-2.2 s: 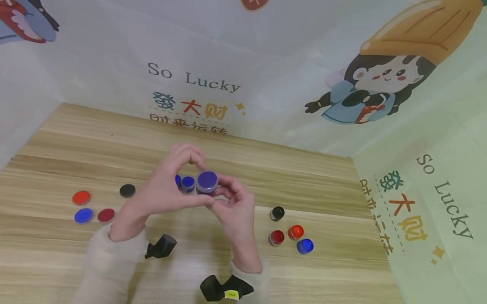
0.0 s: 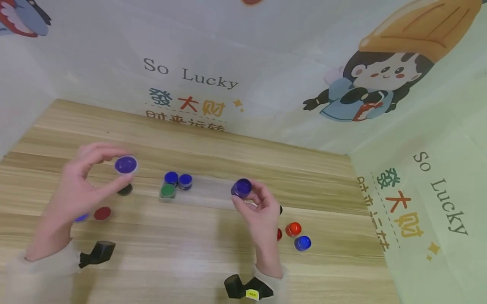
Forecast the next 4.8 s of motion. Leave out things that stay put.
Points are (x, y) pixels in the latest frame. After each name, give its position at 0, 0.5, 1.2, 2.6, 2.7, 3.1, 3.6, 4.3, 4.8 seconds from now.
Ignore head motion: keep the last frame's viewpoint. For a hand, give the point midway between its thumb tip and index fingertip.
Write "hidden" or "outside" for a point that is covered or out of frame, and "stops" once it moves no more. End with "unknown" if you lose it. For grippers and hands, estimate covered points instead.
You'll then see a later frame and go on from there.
purple paint jar lid: (126, 165) (79, 172) (53, 202) (58, 214) stops
purple paint jar: (241, 188) (287, 205) (327, 236) (319, 249) stops
left hand: (133, 166) (91, 173) (64, 199) (67, 209) (67, 209) (78, 184) (146, 174) (166, 182) (169, 184)
right hand: (234, 188) (276, 202) (312, 230) (309, 241) (310, 239) (310, 228) (258, 194) (204, 181) (189, 182)

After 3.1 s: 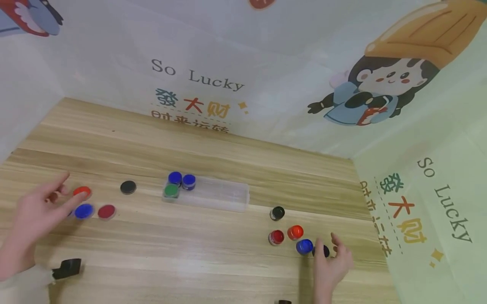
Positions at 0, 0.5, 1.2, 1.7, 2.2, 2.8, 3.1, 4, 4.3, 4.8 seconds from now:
blue paint jar lid: (189, 179) (189, 179) (189, 179) (189, 179) (189, 180) (189, 180) (194, 177) (216, 160) (219, 161) (212, 170)
blue paint jar: (189, 185) (189, 185) (189, 185) (189, 185) (189, 185) (189, 186) (194, 183) (214, 168) (218, 170) (213, 179)
left hand: (84, 181) (150, 174) (170, 181) (173, 184) (173, 184) (174, 184) (173, 182) (197, 159) (208, 158) (213, 168)
right hand: (313, 231) (261, 196) (207, 182) (192, 182) (188, 183) (188, 182) (191, 180) (209, 166) (213, 167) (208, 176)

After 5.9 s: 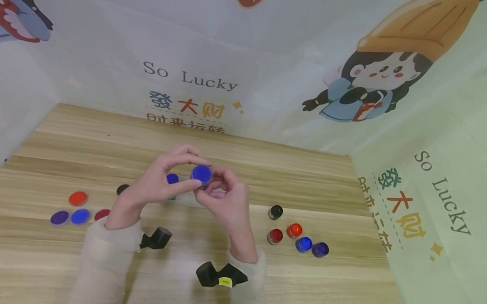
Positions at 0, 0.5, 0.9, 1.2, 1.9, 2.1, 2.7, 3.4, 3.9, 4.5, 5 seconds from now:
blue paint jar lid: (202, 174) (200, 174) (202, 174) (201, 175) (200, 176) (199, 176) (200, 176) (198, 176) (169, 165) (130, 162) (113, 168)
blue paint jar: (204, 183) (203, 184) (203, 183) (201, 184) (202, 185) (201, 186) (202, 185) (199, 185) (228, 185) (286, 193) (311, 200)
left hand: (204, 174) (202, 175) (202, 174) (202, 174) (199, 177) (200, 175) (201, 177) (198, 179) (173, 167) (136, 163) (119, 167)
right hand: (199, 180) (198, 181) (199, 181) (198, 181) (198, 183) (197, 183) (198, 183) (197, 185) (224, 186) (275, 192) (298, 199)

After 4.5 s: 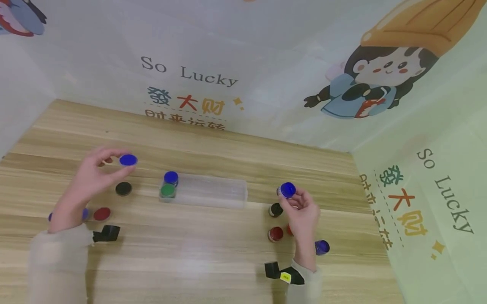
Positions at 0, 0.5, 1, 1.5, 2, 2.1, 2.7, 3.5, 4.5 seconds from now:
blue paint jar lid: (129, 160) (112, 166) (107, 171) (109, 174) stops
blue paint jar: (287, 191) (312, 198) (307, 205) (303, 208) stops
left hand: (135, 161) (118, 164) (114, 169) (117, 172) (116, 174) (116, 173) (123, 168) (165, 181) (166, 184)
right hand: (275, 190) (299, 197) (296, 204) (291, 206) (291, 209) (292, 208) (292, 192) (205, 187) (171, 190)

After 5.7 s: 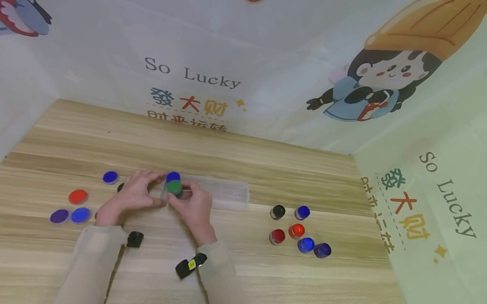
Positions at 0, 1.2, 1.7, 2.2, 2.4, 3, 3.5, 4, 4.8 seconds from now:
green paint jar lid: (174, 186) (204, 170) (201, 174) (203, 174) (205, 175) stops
green paint jar: (176, 193) (204, 180) (201, 185) (203, 184) (207, 185) (205, 184) (205, 185) (208, 186) (209, 186)
left hand: (167, 184) (197, 167) (204, 172) (207, 176) (208, 175) (203, 176) stops
right hand: (174, 187) (202, 175) (199, 181) (203, 179) stops

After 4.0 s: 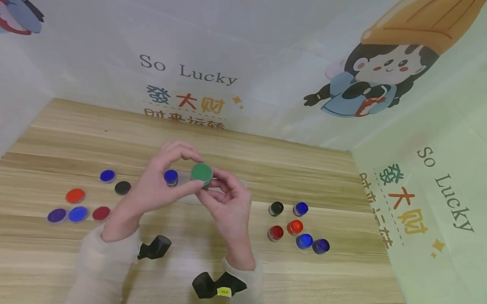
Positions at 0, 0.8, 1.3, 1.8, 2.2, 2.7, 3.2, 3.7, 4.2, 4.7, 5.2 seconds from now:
green paint jar lid: (202, 173) (204, 174) (201, 175) (198, 175) (198, 175) (200, 175) (202, 176) (198, 177) (193, 167) (161, 161) (147, 180)
green paint jar: (205, 183) (206, 184) (203, 185) (199, 184) (199, 184) (202, 185) (203, 186) (201, 188) (206, 182) (235, 189) (275, 223)
left hand: (200, 172) (198, 175) (200, 177) (199, 177) (198, 178) (196, 178) (195, 177) (200, 179) (194, 169) (166, 163) (151, 180)
right hand: (199, 178) (200, 179) (198, 180) (197, 181) (197, 181) (197, 181) (198, 181) (196, 183) (202, 182) (229, 189) (265, 220)

